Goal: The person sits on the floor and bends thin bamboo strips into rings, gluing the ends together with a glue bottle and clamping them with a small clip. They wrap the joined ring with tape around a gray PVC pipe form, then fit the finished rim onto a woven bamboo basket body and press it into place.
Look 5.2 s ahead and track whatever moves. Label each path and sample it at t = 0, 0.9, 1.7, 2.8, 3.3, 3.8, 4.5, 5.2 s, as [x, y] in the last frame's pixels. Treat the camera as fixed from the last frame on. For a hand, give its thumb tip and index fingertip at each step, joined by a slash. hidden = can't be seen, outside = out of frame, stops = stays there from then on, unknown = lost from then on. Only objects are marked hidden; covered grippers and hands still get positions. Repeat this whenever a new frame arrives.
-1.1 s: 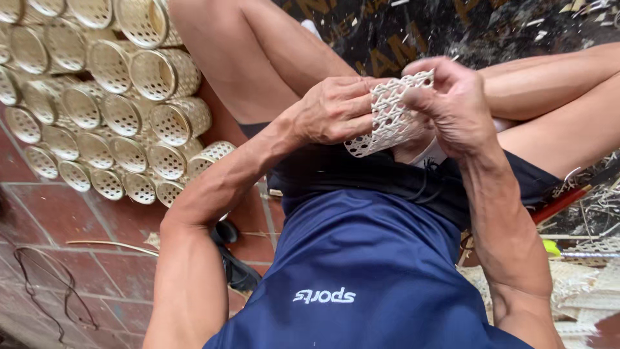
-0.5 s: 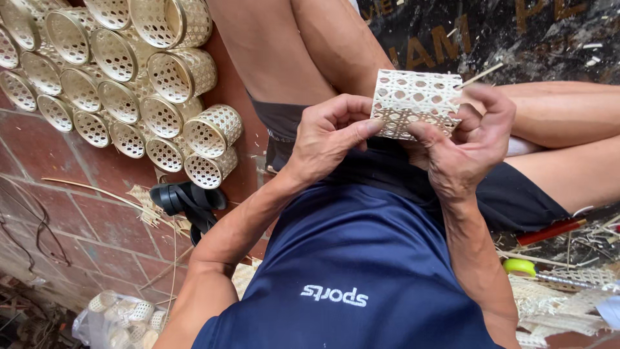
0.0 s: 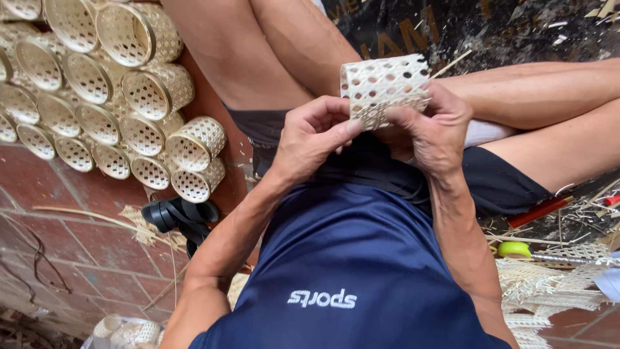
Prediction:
woven bamboo basket body: [385, 90] [377, 61] [388, 49] [396, 82] [438, 30] [448, 83] [443, 148] [429, 85]
bamboo rim ring: hidden hidden hidden hidden hidden hidden [495, 91] [469, 108]
small orange clip: hidden hidden hidden hidden hidden hidden [599, 8] [540, 35]
left hand: [355, 126]/[357, 110] [361, 104]/[364, 92] [366, 87]/[366, 80] [389, 133]/[388, 16] [438, 82]/outside [434, 118]/[480, 24] [402, 185]/[473, 113] [417, 142]/[425, 28]
right hand: [391, 112]/[396, 94] [401, 87]/[387, 86] [405, 85]/[402, 80] [454, 102]/[467, 74] outside outside [562, 35]/[591, 2] [525, 95]/[529, 78]

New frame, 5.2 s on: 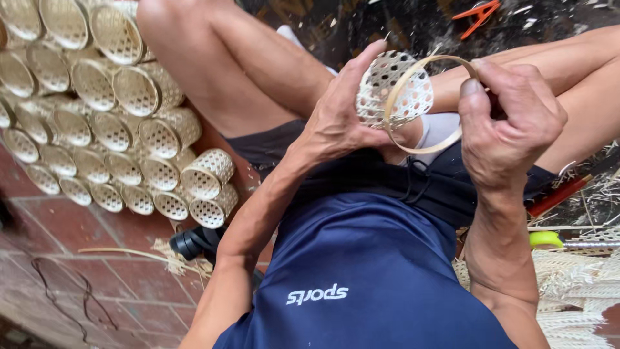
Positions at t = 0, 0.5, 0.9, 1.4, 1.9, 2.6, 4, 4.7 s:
woven bamboo basket body: [394, 90] [400, 110] [401, 107] [398, 124] [399, 125] [409, 114] outside outside
bamboo rim ring: [432, 105] [410, 103] [413, 98] [487, 66] [404, 127] [422, 107] outside outside
left hand: [395, 144]/[378, 41] [396, 158]/[391, 66] [400, 151]/[381, 46] [390, 168]/[391, 77] [393, 159]/[389, 80] [405, 141]/[383, 74] [415, 48]/outside outside
right hand: [482, 85]/[479, 70] [440, 83]/[435, 69] [444, 71]/[443, 60] [538, 62]/[545, 29] [391, 165]/[393, 145] [391, 144]/[396, 137] outside outside

